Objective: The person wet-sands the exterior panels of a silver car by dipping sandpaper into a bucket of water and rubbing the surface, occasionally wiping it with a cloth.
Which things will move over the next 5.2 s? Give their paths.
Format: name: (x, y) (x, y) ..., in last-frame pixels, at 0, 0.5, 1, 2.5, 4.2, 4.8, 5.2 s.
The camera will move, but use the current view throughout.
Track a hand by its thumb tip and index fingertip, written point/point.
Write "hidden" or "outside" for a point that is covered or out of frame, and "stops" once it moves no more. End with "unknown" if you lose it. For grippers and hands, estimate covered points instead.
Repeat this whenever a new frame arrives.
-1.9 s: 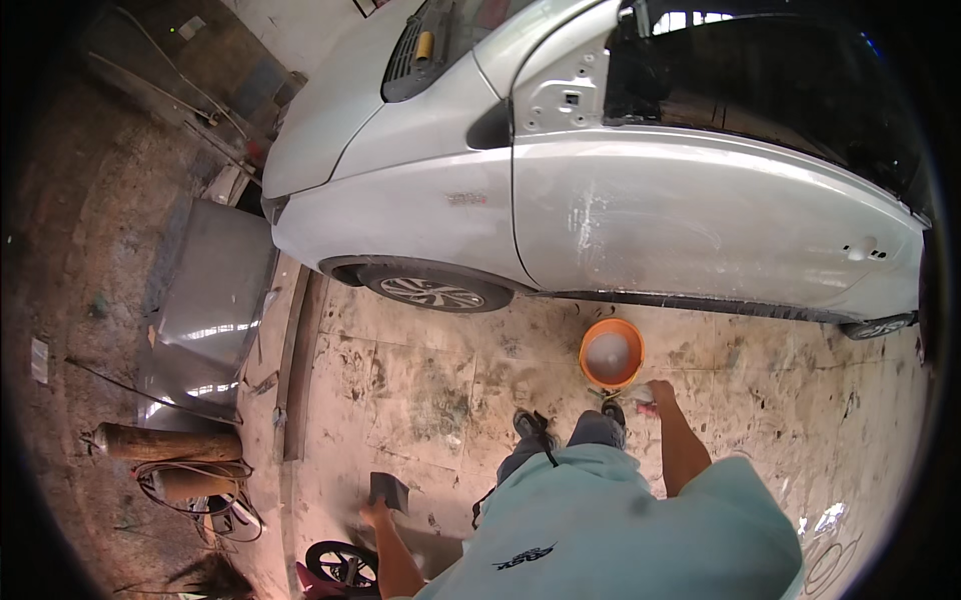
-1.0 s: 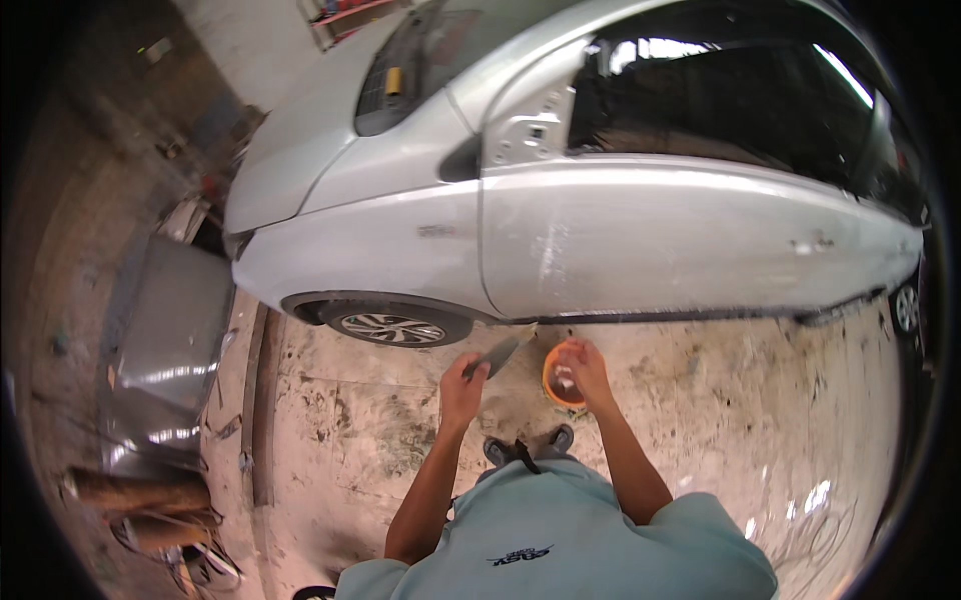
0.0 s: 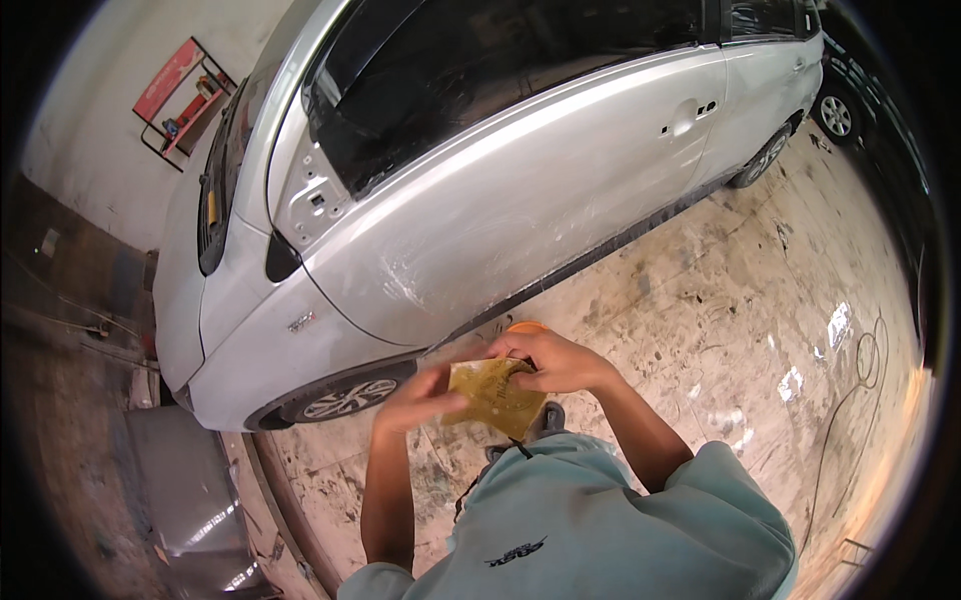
yellow-backed grey sandpaper sheet: (494, 396) (482, 322) (500, 303) (508, 338) (579, 319) (523, 367) (537, 356)
left hand: (469, 395)/(475, 346) (476, 342)/(467, 320) (480, 332)/(478, 304) (454, 324)/(443, 308) (503, 299)/(531, 321) (509, 348)/(515, 337) (526, 345)/(531, 331)
right hand: (512, 378)/(492, 355) (538, 324)/(537, 326) (555, 289)/(563, 263) (583, 327)/(566, 316) (617, 340)/(613, 339) (602, 315)/(567, 300) (556, 366)/(571, 312)

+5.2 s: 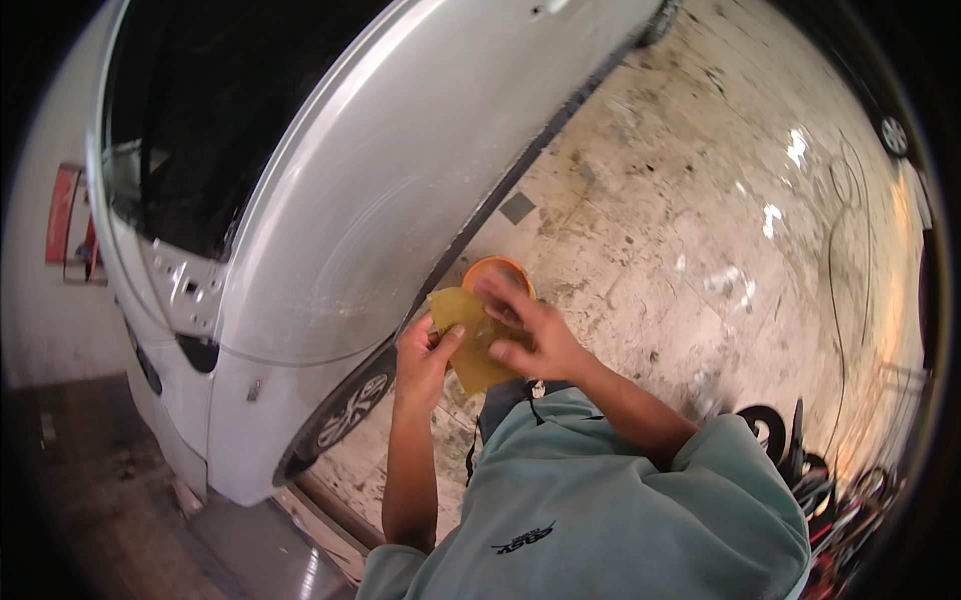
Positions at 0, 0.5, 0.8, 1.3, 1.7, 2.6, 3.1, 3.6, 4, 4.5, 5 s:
yellow-backed grey sandpaper sheet: (476, 339) (563, 282) (593, 283) (603, 286) (558, 276) (489, 290) (516, 295) (510, 301) (504, 280) (296, 267) (300, 247)
yellow-backed grey sandpaper sheet: (517, 207) (517, 207) (517, 207) (517, 198) (509, 260) hidden hidden hidden hidden hidden hidden
white cloth: hidden hidden hidden hidden hidden hidden hidden (482, 301) (418, 279) (218, 197) (226, 165)
left hand: (462, 328)/(462, 308) (521, 272)/(524, 270) (520, 247)/(520, 245) (514, 227)/(512, 212) (491, 278)/(485, 275) (498, 304)/(490, 299) (490, 311)/(488, 309) (480, 301)/(479, 288) (381, 269)/(411, 264) (229, 219)/(229, 200) (222, 187)/(225, 173)
right hand: (497, 349)/(492, 275) (559, 303)/(569, 269) (592, 289)/(600, 275) (601, 288)/(605, 280) (554, 282)/(554, 269) (492, 303)/(492, 279) (500, 310)/(497, 303) (513, 286)/(509, 284) (501, 273)/(504, 261) (289, 289)/(292, 248) (288, 228)/(309, 186)

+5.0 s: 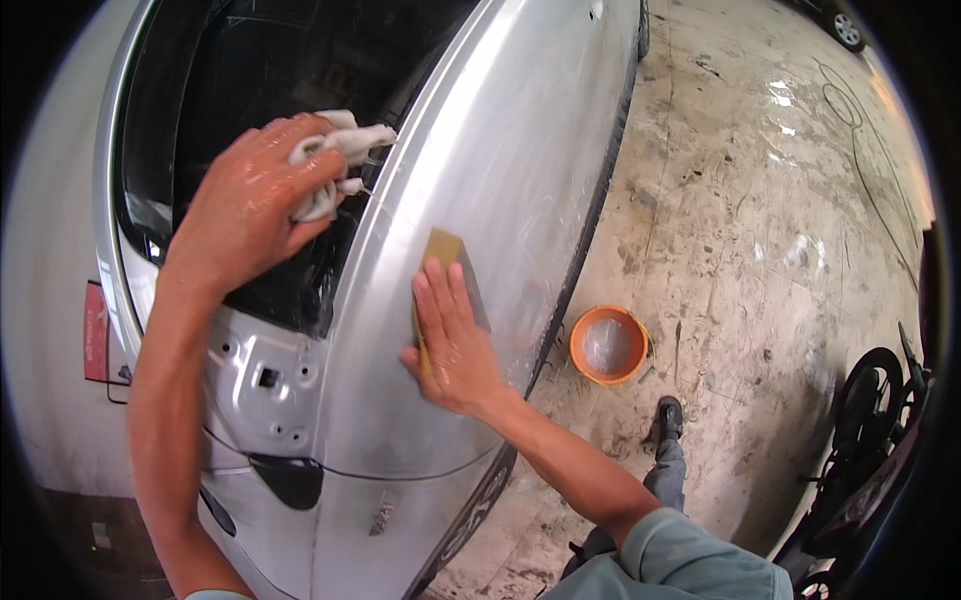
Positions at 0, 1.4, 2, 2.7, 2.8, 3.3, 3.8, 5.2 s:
yellow-backed grey sandpaper sheet: (446, 297) (509, 132) (575, 114) (466, 386) (461, 384) (486, 285) (532, 161) (408, 381)
white cloth: (333, 160) (338, 176) (347, 172) (345, 164) (346, 168) (332, 207) (346, 197) (328, 324)
left hand: (325, 199)/(334, 169) (332, 215)/(335, 184) (350, 204)/(354, 173) (347, 180)/(337, 154) (349, 186)/(341, 158) (384, 181)/(366, 159) (375, 187)/(382, 135) (375, 292)/(354, 277)
right hand: (420, 274)/(449, 207) (495, 145)/(505, 90) (541, 162)/(562, 115) (440, 398)/(484, 339) (436, 401)/(465, 345) (462, 331)/(486, 268) (509, 215)/(539, 161) (389, 413)/(396, 355)

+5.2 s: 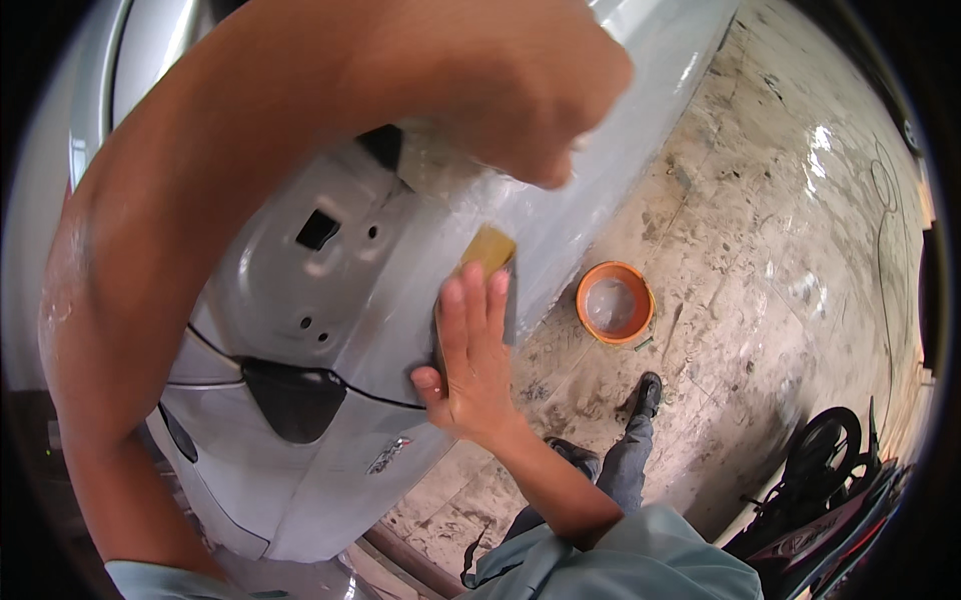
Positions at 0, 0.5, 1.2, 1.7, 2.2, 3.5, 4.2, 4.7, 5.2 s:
yellow-backed grey sandpaper sheet: (480, 288) (536, 168) outside outside outside outside outside outside outside
white cloth: (447, 168) (538, 12) outside outside hidden outside outside outside outside
left hand: (577, 135)/(514, 110) (547, 19)/outside outside outside unknown
right hand: (439, 327)/(475, 249) (506, 196)/(545, 116) outside outside outside outside outside outside outside

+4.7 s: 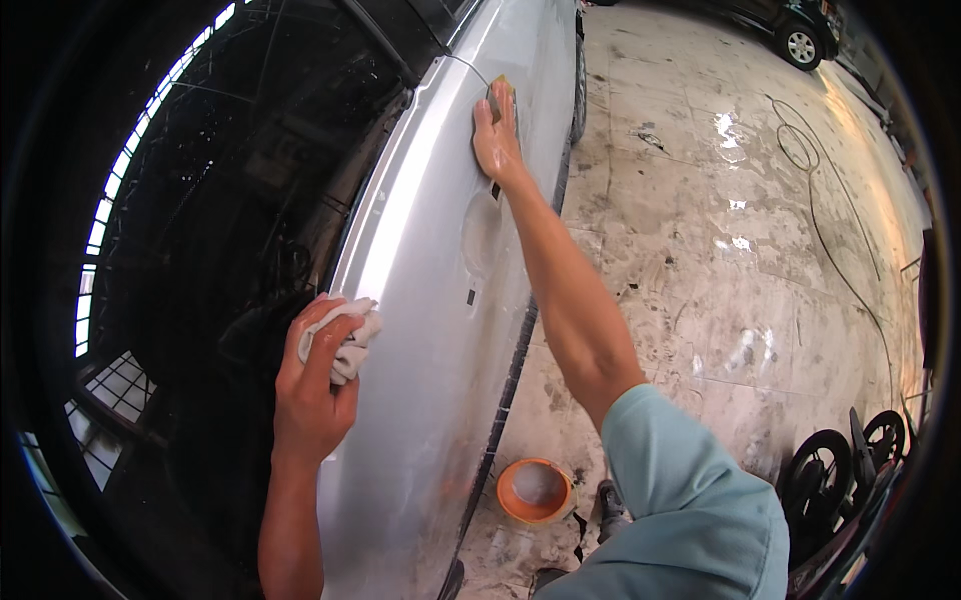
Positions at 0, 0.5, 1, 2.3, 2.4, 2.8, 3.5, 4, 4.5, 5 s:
yellow-backed grey sandpaper sheet: (500, 106) (463, 192) (496, 142) (461, 197) (467, 201) (484, 166) (490, 140) (462, 169) (499, 141) (478, 149)
white cloth: (345, 337) (330, 355) (339, 350) (329, 352) (332, 351) (339, 348) (341, 345) (326, 353) (340, 346) (337, 350)
right hand: (469, 120)/(489, 94) (452, 200)/(466, 158) (479, 162)/(495, 123) (453, 226)/(465, 170) (451, 228)/(464, 170) (459, 204)/(479, 147) (461, 179)/(477, 124) (457, 184)/(471, 133) (476, 157)/(491, 123) (464, 171)/(477, 116)

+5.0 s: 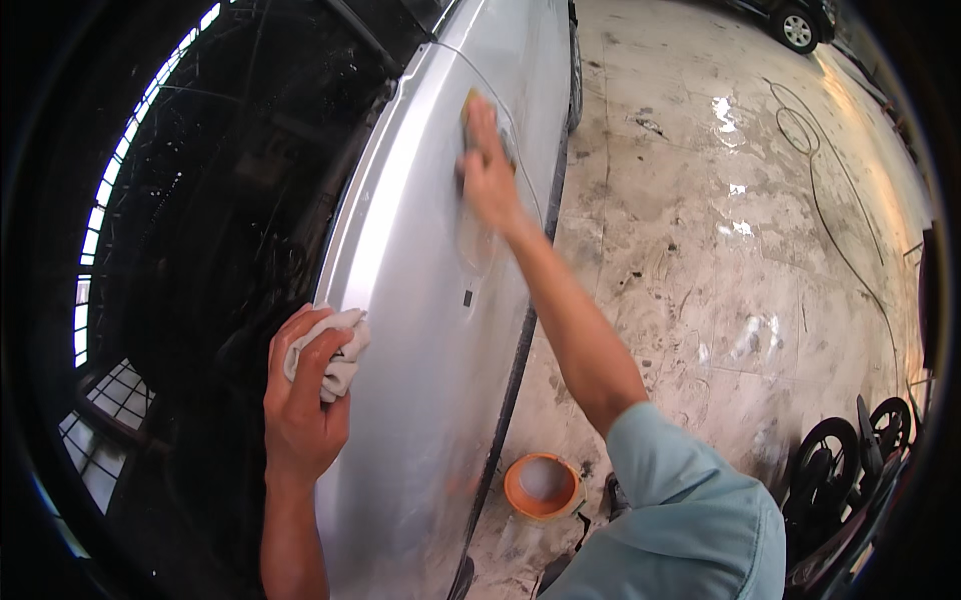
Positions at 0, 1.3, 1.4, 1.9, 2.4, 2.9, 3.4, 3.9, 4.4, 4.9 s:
yellow-backed grey sandpaper sheet: (480, 132) (439, 141) (453, 122) (477, 72) (449, 118) (421, 185) (437, 151) (493, 134) (466, 196) (456, 183)
right hand: (466, 155)/(478, 98) (442, 157)/(434, 96) (454, 159)/(445, 94) (467, 91)/(467, 47) (445, 152)/(438, 92) (427, 206)/(404, 142) (441, 191)/(421, 127) (476, 161)/(495, 106) (454, 231)/(459, 167) (442, 218)/(450, 142)

